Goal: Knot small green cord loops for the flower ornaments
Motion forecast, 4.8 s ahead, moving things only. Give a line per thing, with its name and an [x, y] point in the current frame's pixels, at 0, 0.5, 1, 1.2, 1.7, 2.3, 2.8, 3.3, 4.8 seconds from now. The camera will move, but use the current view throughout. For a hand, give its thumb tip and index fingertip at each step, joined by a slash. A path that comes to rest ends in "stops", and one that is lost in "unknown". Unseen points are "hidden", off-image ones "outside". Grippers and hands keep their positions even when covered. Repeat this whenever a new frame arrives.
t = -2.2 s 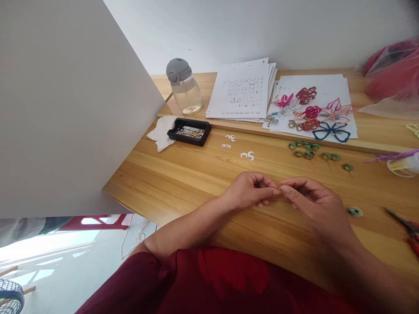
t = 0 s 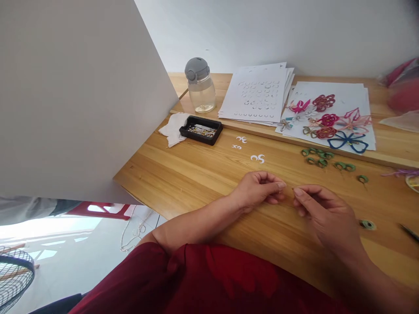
thin wire with green thread: [290, 188] [284, 189] [285, 191] [287, 192] [267, 171] [253, 155] [243, 148] [242, 150] [291, 188]
small white paper crescent: [242, 139] [242, 139] [242, 139] [242, 139] [242, 139] [242, 139] [242, 139] [243, 136] [292, 190]
left hand: [299, 184]/[281, 185] [287, 178]/[276, 181] [290, 178]/[278, 180] [293, 182]/[280, 182] [261, 163]/[255, 167] [250, 155]/[246, 158] [240, 150]/[235, 154] [239, 149]/[234, 152] [300, 182]/[285, 184]
right hand: [291, 188]/[295, 193] [285, 192]/[284, 196] [285, 194]/[283, 199] [286, 194]/[286, 202] [272, 169]/[277, 176] [263, 147]/[262, 150] [247, 138]/[243, 137] [249, 137]/[249, 138] [294, 192]/[293, 193]

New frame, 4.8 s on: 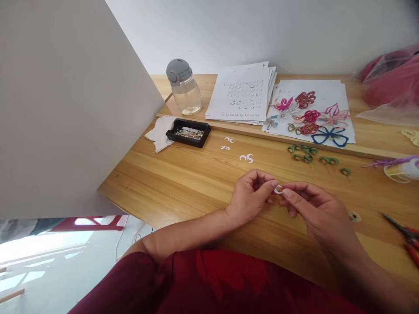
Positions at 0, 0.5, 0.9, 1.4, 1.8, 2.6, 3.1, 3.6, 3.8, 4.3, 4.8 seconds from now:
thin wire with green thread: [278, 186] [279, 188] [281, 190] [282, 193] [279, 199] [280, 194] [281, 195] [279, 198] [278, 197] [279, 191] [277, 194]
small white paper crescent: [278, 189] [282, 188] [284, 190] [286, 193] [285, 194] [285, 197] [284, 198] [282, 201] [282, 200] [285, 199] [281, 204]
left hand: [286, 179]/[272, 182] [288, 185]/[275, 188] [286, 187]/[277, 188] [292, 200]/[282, 193] [284, 191]/[281, 194] [272, 191]/[278, 193] [288, 196]/[280, 197] [276, 200]/[273, 205] [275, 200]/[272, 206] [268, 176]/[273, 184] [269, 180]/[275, 179]
right hand: [281, 190]/[282, 190] [282, 187]/[284, 192] [284, 188]/[288, 193] [283, 189]/[289, 195] [283, 190]/[289, 195] [282, 191]/[287, 197] [280, 192]/[289, 199] [278, 194]/[287, 203] [279, 193]/[287, 201] [282, 195]/[291, 199] [280, 196]/[287, 202]

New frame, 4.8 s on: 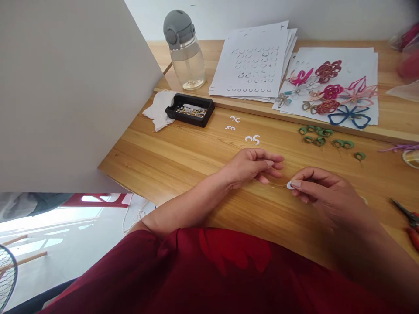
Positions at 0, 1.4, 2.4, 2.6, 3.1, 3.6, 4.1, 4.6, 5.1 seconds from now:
small white paper crescent: [289, 185] [287, 186] [289, 180] [289, 178] [293, 176] [289, 179] [282, 177] [285, 178] [288, 179]
left hand: [276, 162]/[282, 161] [279, 171]/[284, 175] [285, 188]/[284, 183] [284, 183]/[283, 178] [288, 172]/[288, 167] [293, 183]/[286, 178] [288, 173]/[279, 173] [289, 175]/[280, 176] [295, 183]/[286, 180]
right hand: [287, 178]/[293, 185] [285, 181]/[292, 186] [286, 177]/[294, 180] [286, 175]/[295, 179] [292, 175]/[301, 176] [286, 177]/[295, 180] [286, 176]/[289, 169] [287, 175]/[287, 175] [289, 177]/[288, 179]

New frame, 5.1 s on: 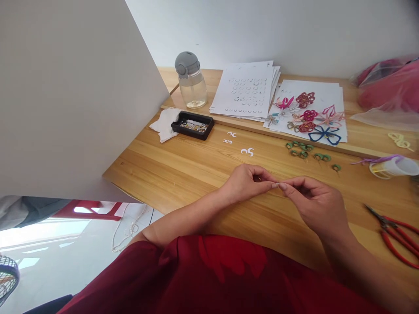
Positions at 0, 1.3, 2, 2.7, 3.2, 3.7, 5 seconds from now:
thin wire with green thread: [278, 183] [274, 241] [263, 247] [263, 239] [259, 229] [256, 215] [258, 214]
small white paper crescent: [278, 186] [274, 246] [262, 250] [263, 243] [258, 235] [254, 220] [258, 217]
left hand: [283, 189]/[276, 187] [277, 242]/[268, 237] [272, 264]/[258, 244] [269, 243]/[259, 236] [263, 233]/[252, 225] [257, 217]/[248, 216] [262, 218]/[253, 215]
right hand: [278, 184]/[278, 186] [271, 251]/[276, 244] [261, 257]/[267, 244] [260, 244]/[268, 242] [266, 240]/[263, 228] [266, 221]/[261, 215] [257, 213]/[258, 213]

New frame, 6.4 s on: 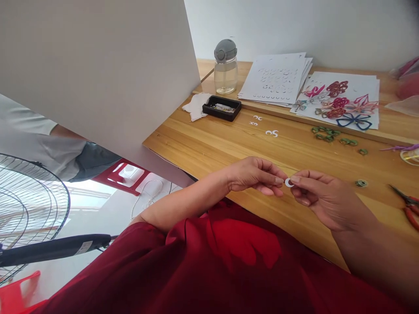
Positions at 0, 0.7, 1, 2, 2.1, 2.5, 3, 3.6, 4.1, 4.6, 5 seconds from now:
thin wire with green thread: [287, 178] [279, 178] [269, 176] [221, 149] [224, 150] [249, 154] [265, 167] [277, 172] stops
small white paper crescent: [288, 182] [278, 182] [269, 179] [213, 145] [218, 144] [246, 151] [260, 161] [276, 175] [272, 170] [272, 172] [276, 176]
left hand: [285, 184]/[287, 182] [289, 178]/[276, 178] [276, 175]/[266, 177] [213, 141]/[211, 147] [218, 141]/[215, 147] [246, 146]/[241, 153] [265, 156]/[253, 160] [292, 174]/[272, 174] [285, 164]/[268, 168] [287, 170]/[267, 169] [295, 178]/[272, 174]
right hand: [285, 177]/[294, 186] [279, 174]/[282, 184] [269, 172]/[273, 182] [228, 150]/[236, 157] [233, 151]/[242, 161] [246, 170]/[255, 175] [277, 182]/[274, 183] [287, 178]/[276, 172] [286, 181]/[278, 182] [283, 179]/[279, 182] [285, 173]/[283, 175]

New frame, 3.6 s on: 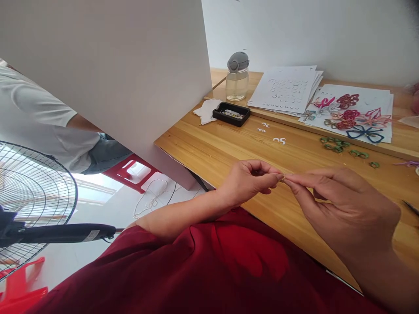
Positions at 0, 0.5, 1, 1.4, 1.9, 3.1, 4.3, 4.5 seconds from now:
thin wire with green thread: [283, 176] [280, 176] [280, 178] [283, 177] [284, 178] [319, 175] [325, 173] [324, 173]
small white paper crescent: [282, 179] [278, 174] [278, 175] [282, 179] [283, 182] [314, 174] [321, 173] [321, 174]
left hand: [298, 178]/[278, 178] [292, 168]/[274, 172] [293, 173]/[273, 173] [300, 181]/[278, 178] [299, 184]/[279, 180] [328, 136]/[315, 153] [335, 185]/[323, 175] [334, 178]/[320, 173]
right hand: [293, 182]/[282, 175] [291, 185]/[284, 185] [289, 183]/[285, 186] [291, 178]/[289, 179] [291, 178]/[286, 177] [311, 167]/[320, 178] [320, 166]/[329, 179] [321, 167]/[329, 180]

